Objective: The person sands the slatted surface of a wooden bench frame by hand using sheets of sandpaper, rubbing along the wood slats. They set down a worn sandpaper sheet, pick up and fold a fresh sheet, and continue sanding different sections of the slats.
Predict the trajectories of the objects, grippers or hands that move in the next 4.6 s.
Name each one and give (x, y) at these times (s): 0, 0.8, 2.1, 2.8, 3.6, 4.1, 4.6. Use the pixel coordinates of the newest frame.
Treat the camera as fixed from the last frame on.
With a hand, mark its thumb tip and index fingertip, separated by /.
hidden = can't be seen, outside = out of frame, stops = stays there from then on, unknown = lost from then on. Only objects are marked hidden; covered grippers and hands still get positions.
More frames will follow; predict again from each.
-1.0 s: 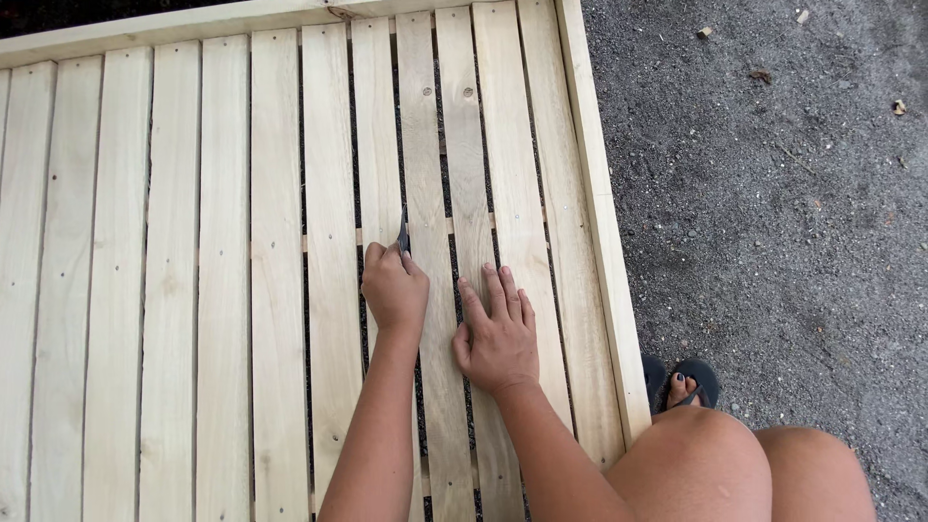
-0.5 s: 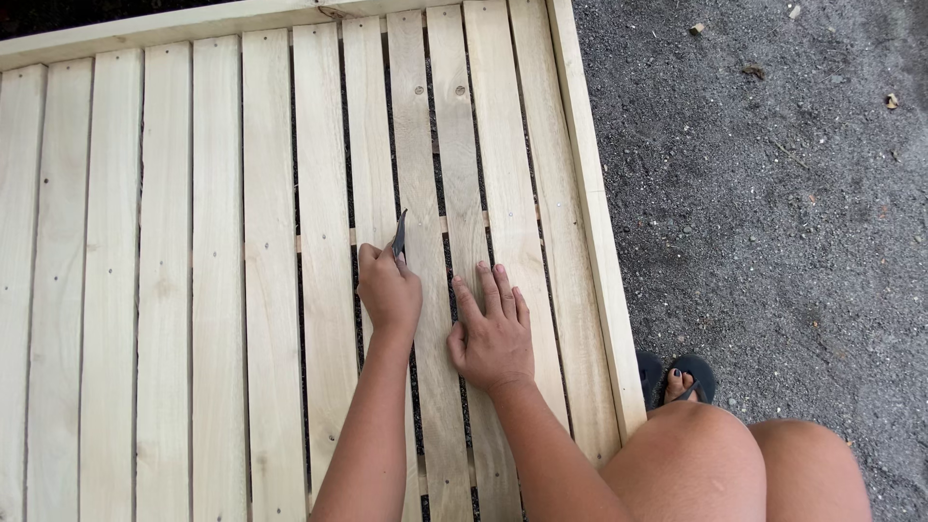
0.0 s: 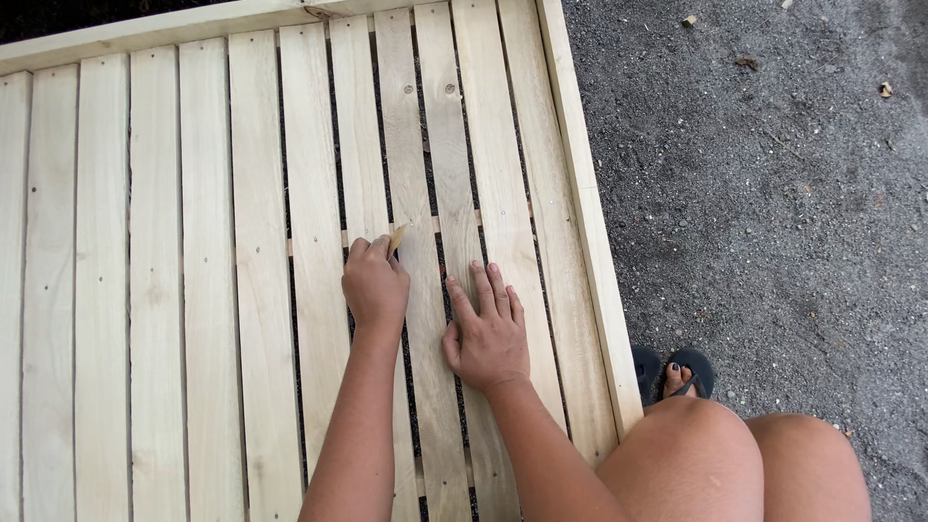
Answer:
yellow-backed sandpaper sheet: (396, 241) (391, 271) (405, 260) (421, 312) (418, 310) (423, 330) (445, 428)
left hand: (388, 255)/(387, 235) (389, 262)/(392, 250) (395, 276)/(400, 256) (408, 328)/(411, 303) (408, 329)/(410, 301) (414, 343)/(415, 317) (433, 435)/(433, 403)

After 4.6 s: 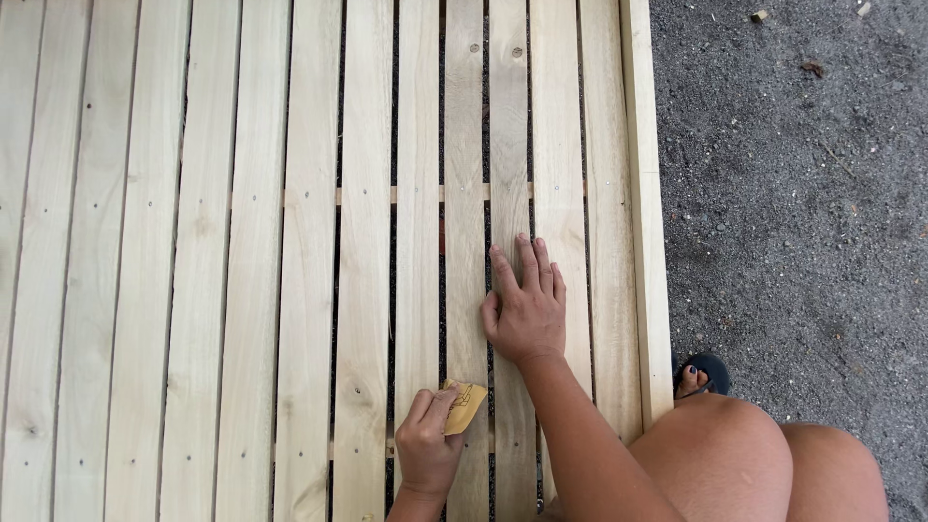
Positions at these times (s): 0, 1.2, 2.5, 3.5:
yellow-backed sandpaper sheet: (463, 406) (458, 275) (484, 210) (526, 229)
left hand: (449, 411)/(454, 380) (447, 284)/(450, 262) (416, 266)/(395, 227) (414, 274)/(394, 234)
right hand: (495, 296)/(497, 246) (494, 299)/(496, 250) (469, 231)/(456, 183) (518, 257)/(508, 209)

